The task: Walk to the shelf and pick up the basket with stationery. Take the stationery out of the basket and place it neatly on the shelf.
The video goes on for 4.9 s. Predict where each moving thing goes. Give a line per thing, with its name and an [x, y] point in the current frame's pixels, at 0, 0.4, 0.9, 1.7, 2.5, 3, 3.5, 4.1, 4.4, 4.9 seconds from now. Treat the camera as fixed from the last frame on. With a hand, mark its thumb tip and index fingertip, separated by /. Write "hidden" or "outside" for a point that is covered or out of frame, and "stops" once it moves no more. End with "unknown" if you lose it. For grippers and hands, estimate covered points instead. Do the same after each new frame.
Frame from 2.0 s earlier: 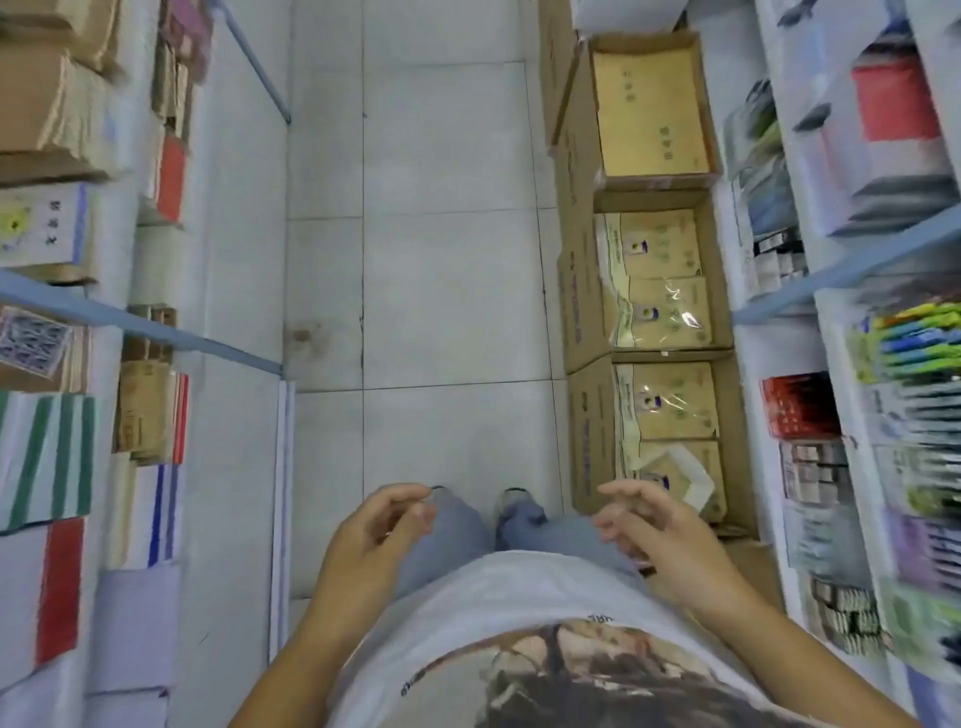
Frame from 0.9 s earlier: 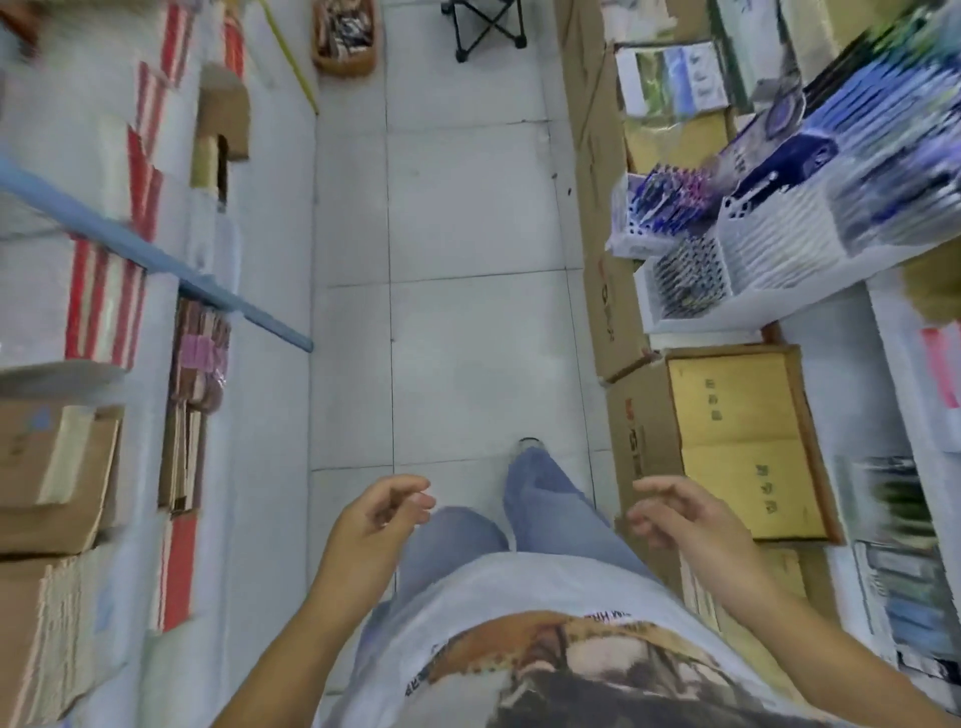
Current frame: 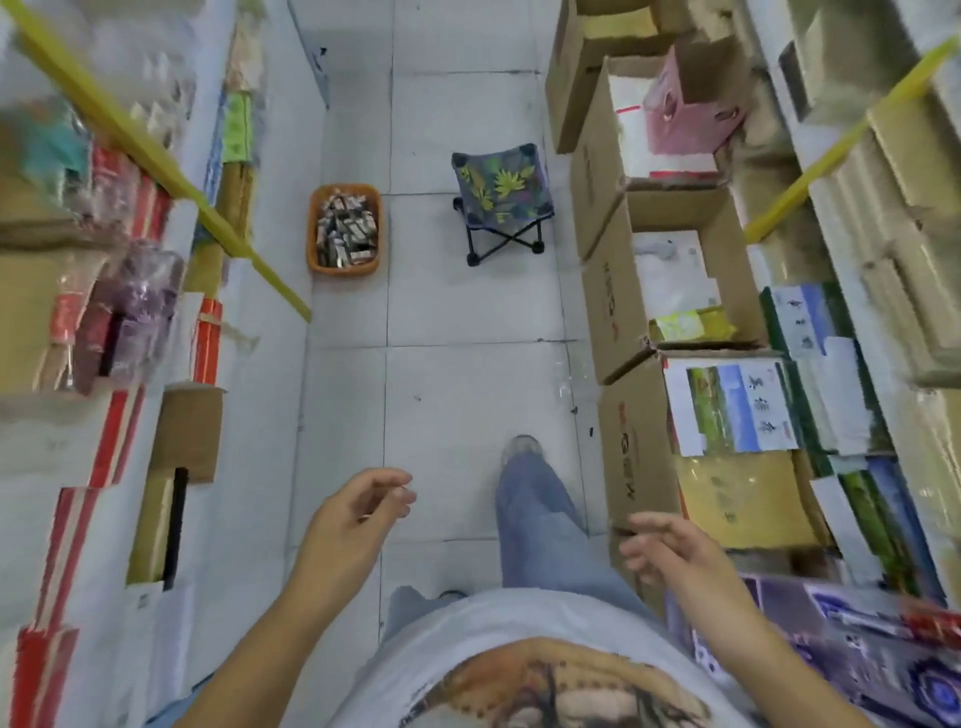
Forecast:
pencil lead case: hidden hidden hidden hidden hidden hidden [343, 213] [333, 208] [331, 204] [291, 151]
left hand: [398, 492]/[410, 484] [355, 295]/[359, 288] [305, 70]/[307, 54] [236, 43]/[232, 29] [322, 181]/[315, 175] [359, 233]/[339, 246] [351, 235]/[348, 240] [329, 223]/[326, 224] [325, 229]/[327, 228] [294, 155]/[294, 178]
right hand: [639, 543]/[629, 527] [558, 218]/[542, 207] [460, 68]/[452, 66] outside [318, 141]/[313, 149] [356, 214]/[323, 211] [349, 216]/[328, 212] [342, 216]/[332, 210] [341, 210]/[331, 204] [308, 156]/[296, 148]

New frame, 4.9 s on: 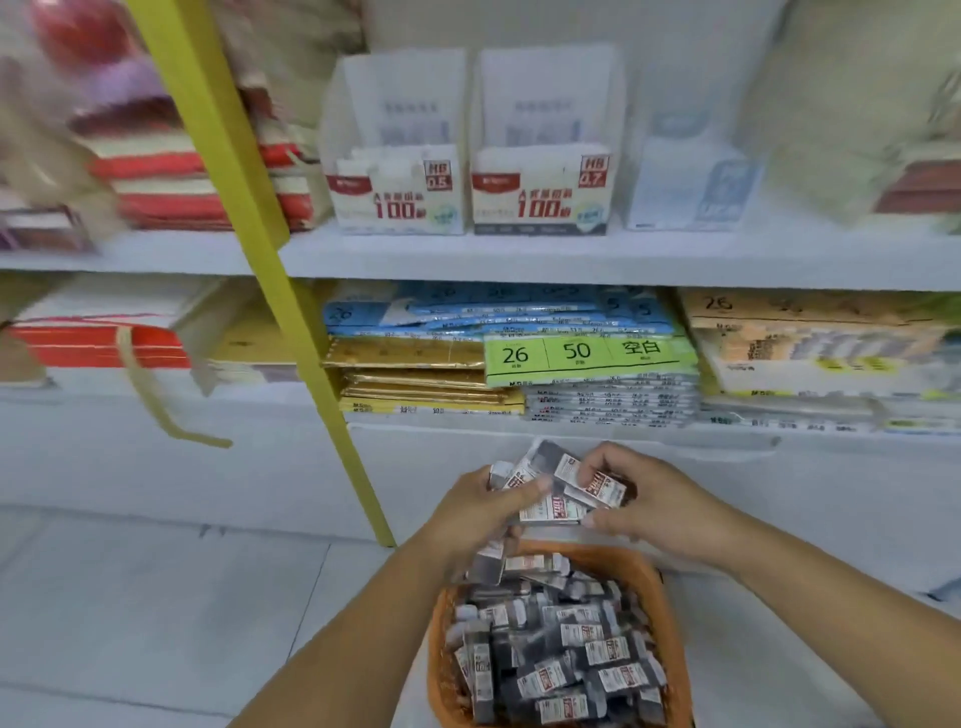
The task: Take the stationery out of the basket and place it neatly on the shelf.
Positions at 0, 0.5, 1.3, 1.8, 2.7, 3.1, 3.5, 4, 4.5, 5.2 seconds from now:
pencil lead case: [583, 477] [492, 338] [429, 216] [406, 183] [374, 123] [350, 112] [315, 96] hidden hidden hidden
pencil lead case: hidden hidden [403, 257] [363, 188] [300, 162] [313, 150] [351, 20] [363, 124] [370, 118] hidden
pencil lead case: hidden hidden hidden [340, 192] [275, 185] [288, 171] [282, 190] [267, 185] [257, 179] [339, 26]
pencil lead case: hidden hidden [358, 251] [308, 235] [247, 228] [254, 216] [246, 216] [233, 215] [222, 212] [269, 220]
left hand: [557, 483]/[534, 494] [431, 329]/[416, 329] [406, 228]/[418, 228] [363, 219]/[385, 209] [286, 186]/[304, 191] [306, 179]/[314, 189] [287, 175]/[303, 179] [274, 171]/[283, 169] [247, 164]/[282, 172] [286, 182]/[308, 207]
right hand: [586, 524]/[584, 489] [494, 334]/[506, 295] [446, 172]/[453, 133] [429, 124]/[432, 130] [350, 79]/[359, 51] [285, 91]/[279, 82] outside [346, 59]/[342, 29] [364, 66]/[350, 50] outside

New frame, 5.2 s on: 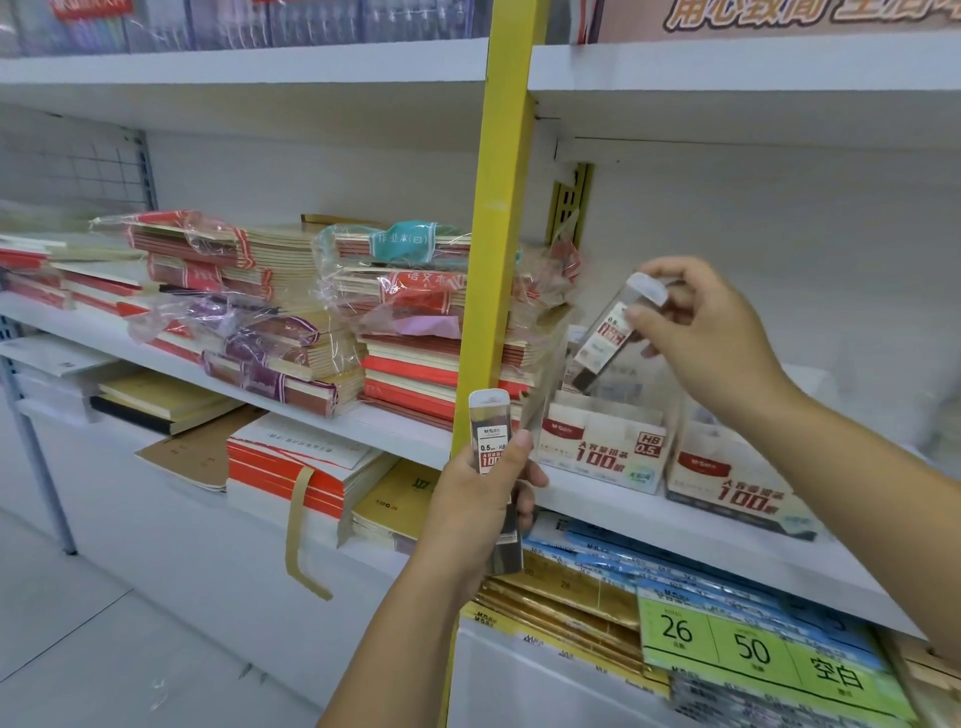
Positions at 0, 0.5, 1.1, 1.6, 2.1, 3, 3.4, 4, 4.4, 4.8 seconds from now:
pencil lead case: [610, 336] [578, 374] hidden hidden hidden hidden hidden hidden hidden hidden
pencil lead case: [493, 446] [506, 443] [560, 409] [585, 356] [577, 372] stops
pencil lead case: [508, 543] [509, 538] [518, 512] [507, 481] [512, 479] [628, 374] [620, 361] [616, 379] stops
left hand: [529, 432]/[533, 449] [528, 450]/[539, 453] [550, 443]/[554, 436] [515, 436]/[526, 428] [523, 434]/[546, 432] [577, 440]/[578, 406] [589, 456]/[583, 386] [573, 466]/[573, 409] outside outside
right hand: [627, 305]/[633, 276] [579, 341]/[582, 323] [575, 366]/[564, 352] [593, 327]/[579, 302] [590, 338]/[583, 317] [661, 332]/[668, 316] [625, 332]/[628, 311] [674, 332]/[662, 311] outside outside

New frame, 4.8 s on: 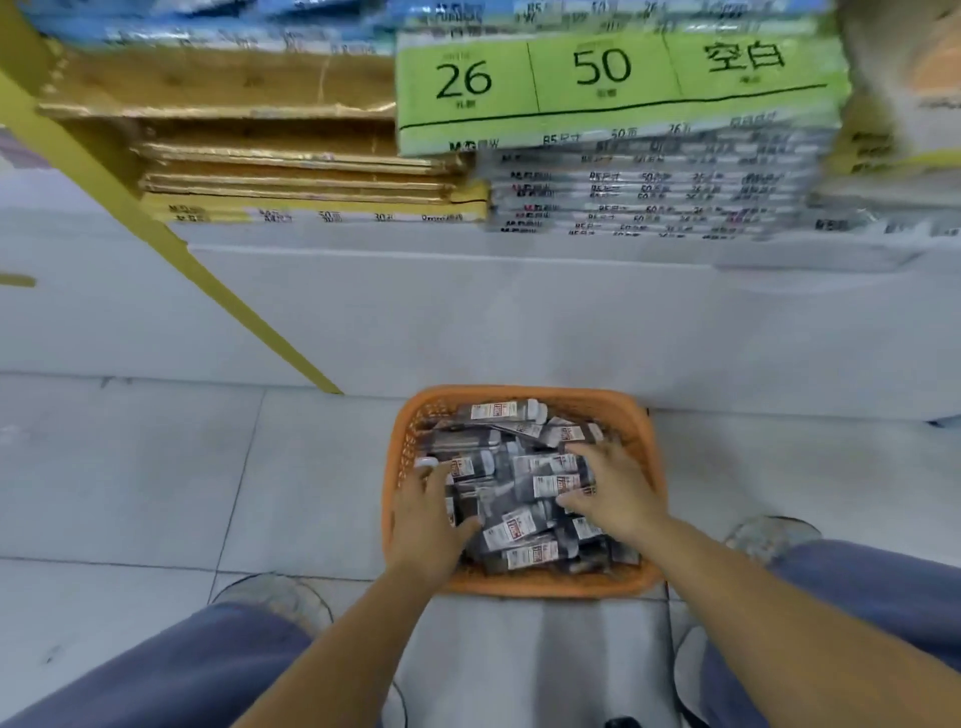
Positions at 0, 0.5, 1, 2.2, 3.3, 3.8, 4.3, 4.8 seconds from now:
pencil lead case: hidden [534, 493] [539, 460] outside hidden hidden hidden hidden
left hand: [480, 511]/[444, 461] [504, 494]/[494, 475] [515, 470]/[498, 435] outside unknown
right hand: [556, 497]/[565, 442] [532, 507]/[546, 470] [539, 475]/[536, 442] unknown

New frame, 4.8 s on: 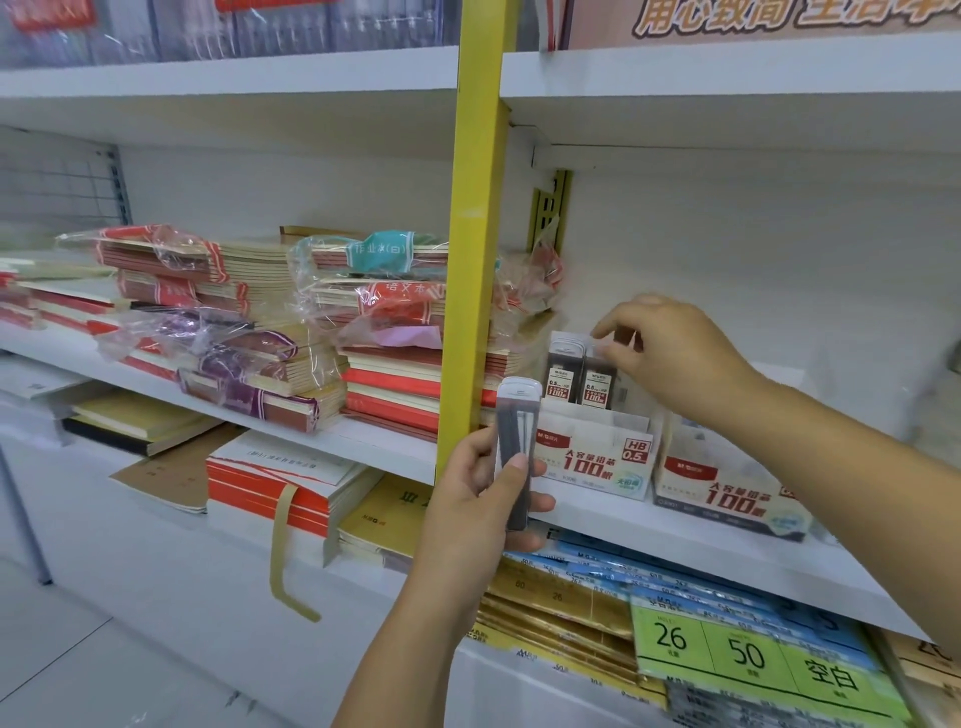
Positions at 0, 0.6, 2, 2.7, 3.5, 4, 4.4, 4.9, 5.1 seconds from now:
pencil lead case: [515, 447] [581, 439] [597, 386] stops
pencil lead case: [528, 435] [541, 438] [533, 433] [638, 368] [635, 389] stops
left hand: [519, 448]/[511, 421] [552, 459]/[540, 428] [527, 444]/[542, 426] [588, 465]/[574, 395] [589, 486]/[588, 422] outside outside outside outside
right hand: [594, 344]/[588, 335] [600, 379]/[587, 381] [602, 339]/[590, 330] [642, 337]/[634, 321] [686, 324]/[671, 321] outside outside outside outside

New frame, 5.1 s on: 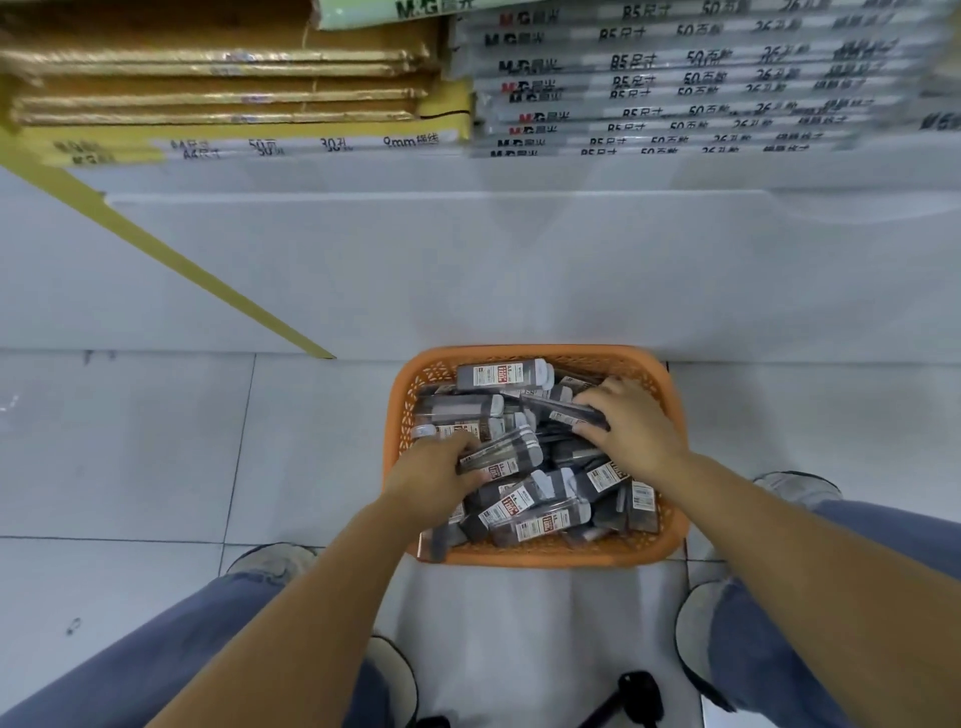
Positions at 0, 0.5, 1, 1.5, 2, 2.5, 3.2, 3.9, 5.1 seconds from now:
pencil lead case: [565, 411] [566, 417] [620, 343] hidden hidden hidden hidden hidden hidden
bunch of pencil lead cases: [495, 456] [481, 422] [487, 335] hidden hidden hidden hidden hidden hidden
left hand: [486, 467]/[480, 453] [481, 446]/[470, 437] [507, 402]/[533, 333] unknown
right hand: [570, 423]/[569, 400] [570, 431]/[562, 413] [637, 352]/[646, 282] unknown

